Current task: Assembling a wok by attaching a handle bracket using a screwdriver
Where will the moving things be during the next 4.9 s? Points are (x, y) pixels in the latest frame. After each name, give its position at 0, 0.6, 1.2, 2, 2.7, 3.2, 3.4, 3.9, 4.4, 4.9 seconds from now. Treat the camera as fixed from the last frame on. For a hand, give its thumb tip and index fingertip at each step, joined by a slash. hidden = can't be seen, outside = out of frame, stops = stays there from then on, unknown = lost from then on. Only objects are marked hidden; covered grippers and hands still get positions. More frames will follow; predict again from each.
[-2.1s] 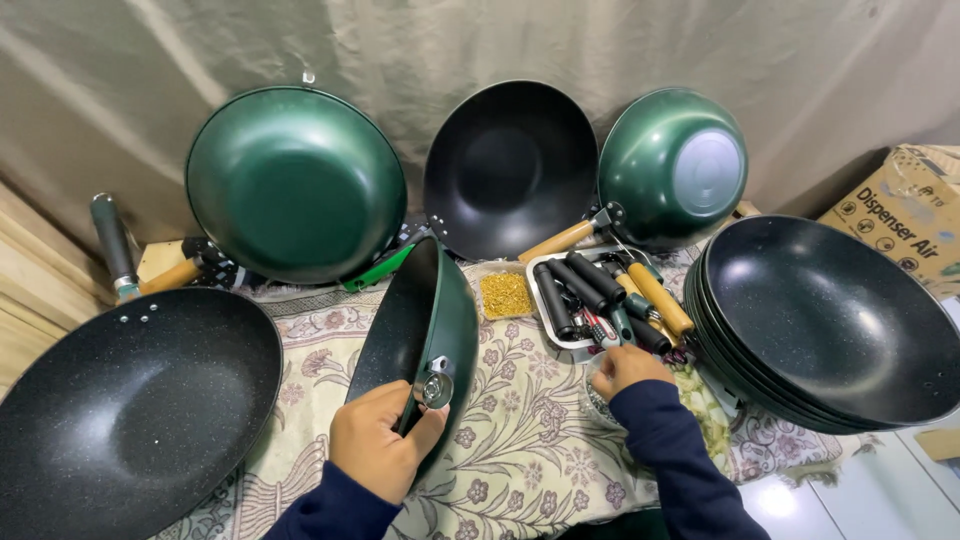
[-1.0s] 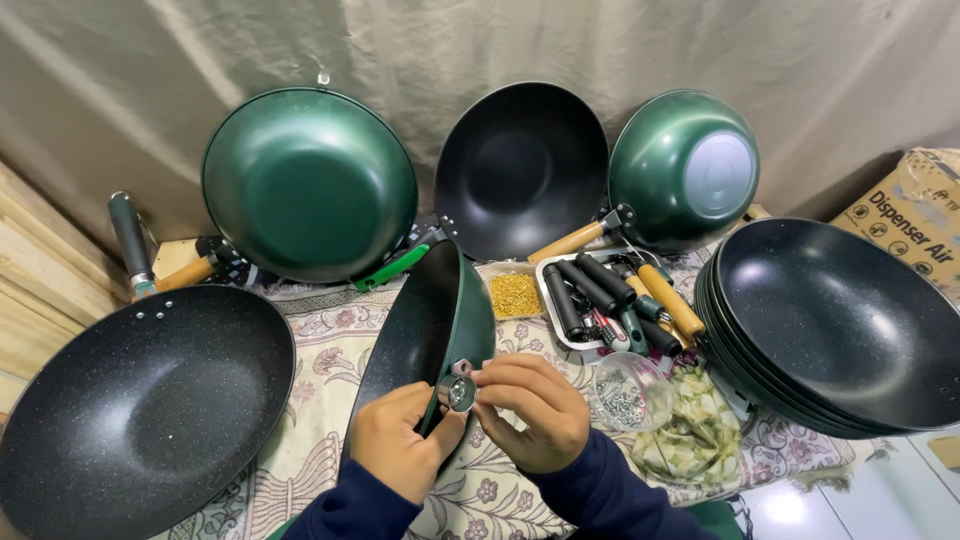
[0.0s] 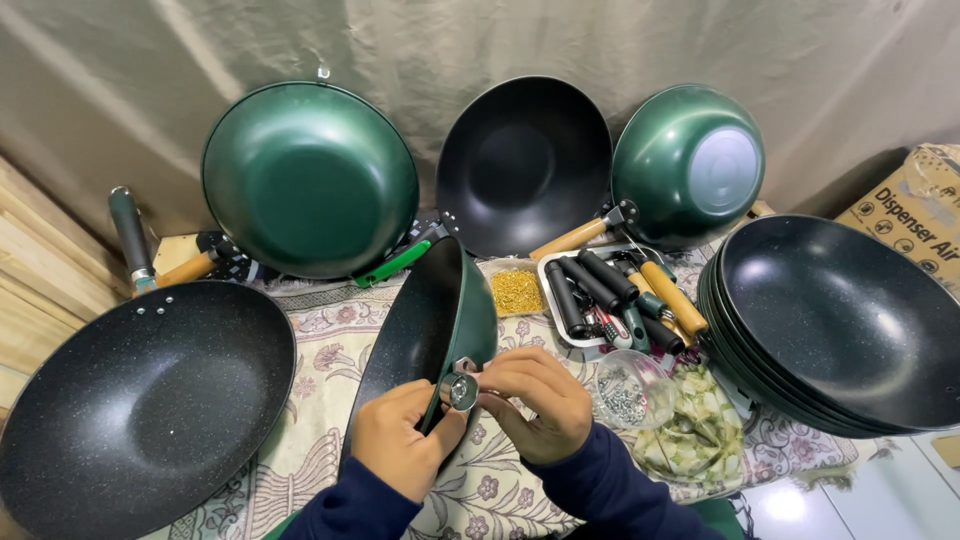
green wok with black speckled interior and metal bracket: (427, 345) (427, 348) (428, 348) (423, 334) (420, 326) stops
left hand: (462, 404)/(436, 432) (463, 403)/(440, 434) (463, 404)/(433, 435) (452, 386)/(430, 423) (438, 370)/(437, 382) (432, 374)/(437, 379) (433, 370)/(420, 398) (435, 374)/(422, 404) stops
right hand: (476, 394)/(479, 384) (474, 392)/(480, 387) (480, 395)/(478, 388) (474, 389)/(473, 367) (460, 358)/(450, 352) (442, 357)/(456, 357) (445, 361)/(446, 339) (449, 359)/(458, 358) (449, 359)/(451, 352) (454, 368)/(455, 351)

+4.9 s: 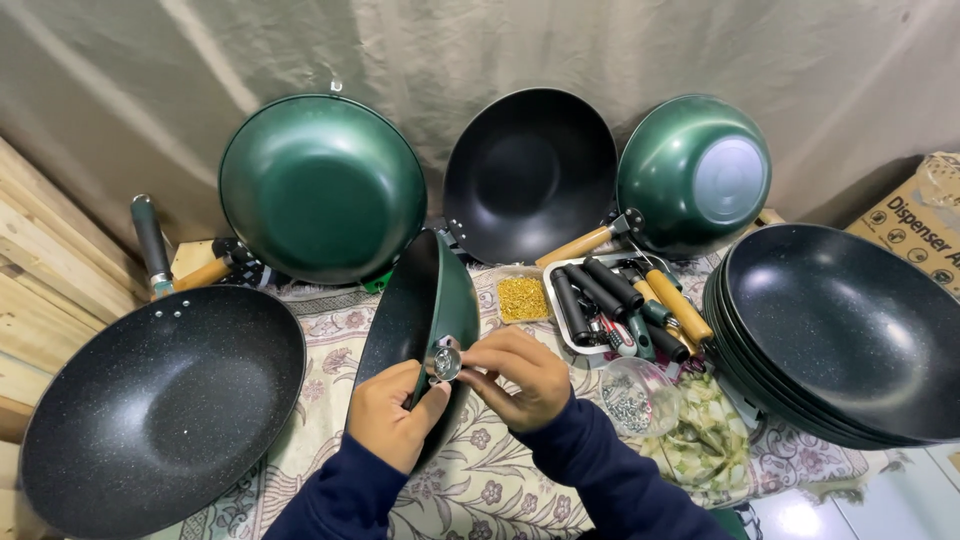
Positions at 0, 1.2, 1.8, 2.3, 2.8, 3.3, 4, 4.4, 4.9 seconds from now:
green wok with black speckled interior and metal bracket: (420, 333) (415, 335) (413, 337) (412, 337) (410, 341) (415, 356) (450, 381) (443, 379) (434, 383)
left hand: (442, 381)/(433, 405) (443, 384)/(437, 403) (443, 383)/(439, 403) (447, 386)/(454, 387) (451, 391)/(441, 414) (475, 406)/(475, 419) (530, 472)/(541, 432) (541, 460)/(536, 433) (564, 439)/(562, 412)
right hand: (456, 372)/(457, 356) (461, 365)/(460, 360) (460, 368)/(462, 350) (462, 371)/(468, 372) (459, 374)/(482, 380) (496, 341)/(498, 349) (563, 351)/(573, 356) (548, 341)/(561, 346) (603, 341)/(603, 339)

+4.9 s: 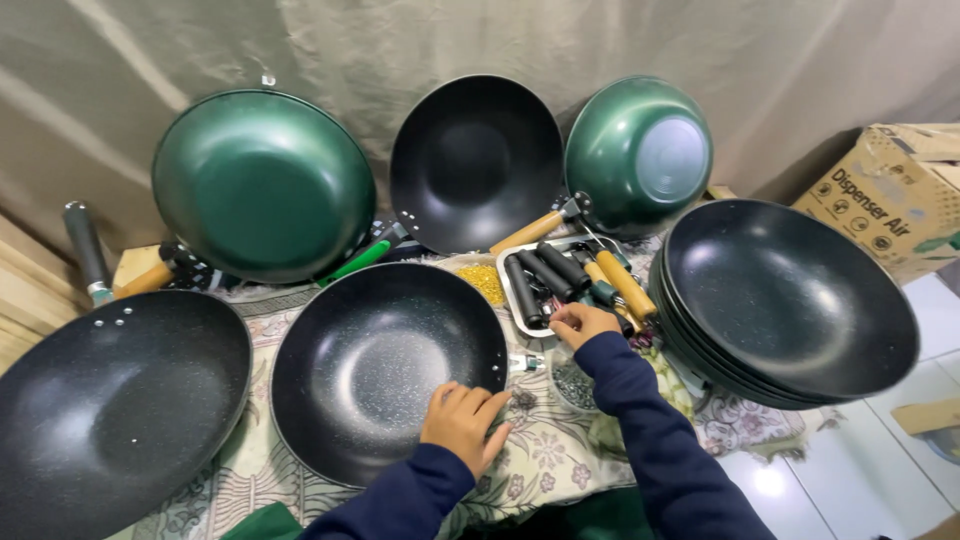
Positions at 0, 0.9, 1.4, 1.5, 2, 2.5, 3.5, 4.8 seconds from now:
left hand: (509, 422)/(507, 396) (579, 387)/(573, 385) (585, 383)/(585, 382) (588, 373)/(590, 367) (499, 350)/(494, 340) (497, 351)/(493, 342) (493, 356)/(491, 349) (573, 384)/(572, 386)
right hand: (554, 325)/(554, 323) (578, 369)/(575, 369) (579, 364)/(579, 367) (580, 360)/(576, 359) (499, 346)/(501, 341) (504, 335)/(503, 332) (501, 345)/(501, 347) (564, 373)/(561, 369)

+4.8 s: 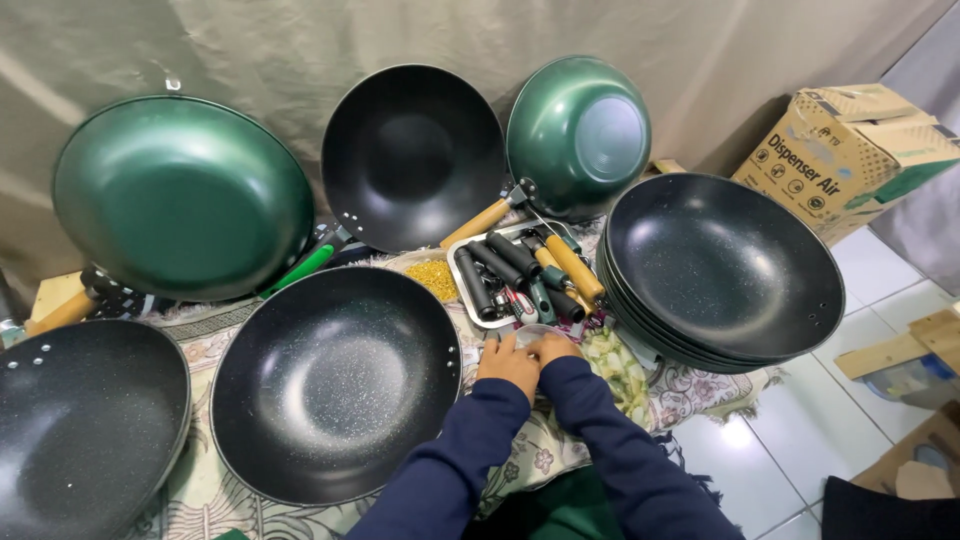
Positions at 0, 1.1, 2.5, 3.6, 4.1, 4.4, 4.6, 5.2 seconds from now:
green wok with black speckled interior and metal bracket: (336, 386) (336, 386) (336, 386) (342, 388) (323, 377) (317, 369) stops
small silver screw: hidden hidden (430, 353) (451, 351) (451, 323) (400, 325) hidden hidden
left hand: (531, 371)/(531, 373) (533, 375)/(530, 370) (431, 355)/(430, 355) (462, 415)/(448, 354) (405, 399)/(405, 322) (363, 429)/(374, 321) (362, 433)/(375, 325) (370, 433)/(389, 326)
right hand: (527, 358)/(524, 355) (530, 356)/(531, 351) (430, 357)/(427, 350) (455, 349)/(457, 348) (453, 314)/(455, 307) (402, 332)/(404, 318) (389, 334)/(392, 318) (400, 326)/(401, 318)

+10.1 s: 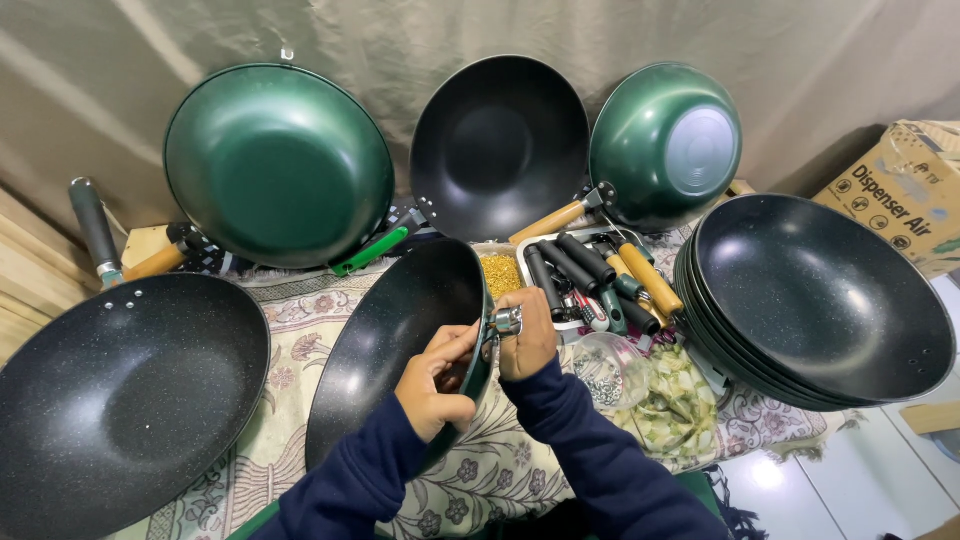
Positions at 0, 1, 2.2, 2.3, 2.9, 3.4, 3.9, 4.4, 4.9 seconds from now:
green wok with black speckled interior and metal bracket: (399, 357) (418, 375) (406, 372) stops
left hand: (465, 417)/(484, 323) (530, 443)/(525, 357) (571, 368)/(571, 343) (590, 367)/(590, 357) (590, 377)/(580, 388) (592, 369)/(585, 387) (547, 357)/(552, 350) (506, 328)/(516, 325) (512, 321)/(513, 326)
right hand: (504, 318)/(497, 314) (527, 352)/(552, 351) (586, 328)/(588, 323) (589, 345)/(591, 338) (583, 372)/(581, 371) (589, 365)/(582, 370) (564, 335)/(564, 331) (516, 322)/(513, 318) (517, 322)/(519, 315)

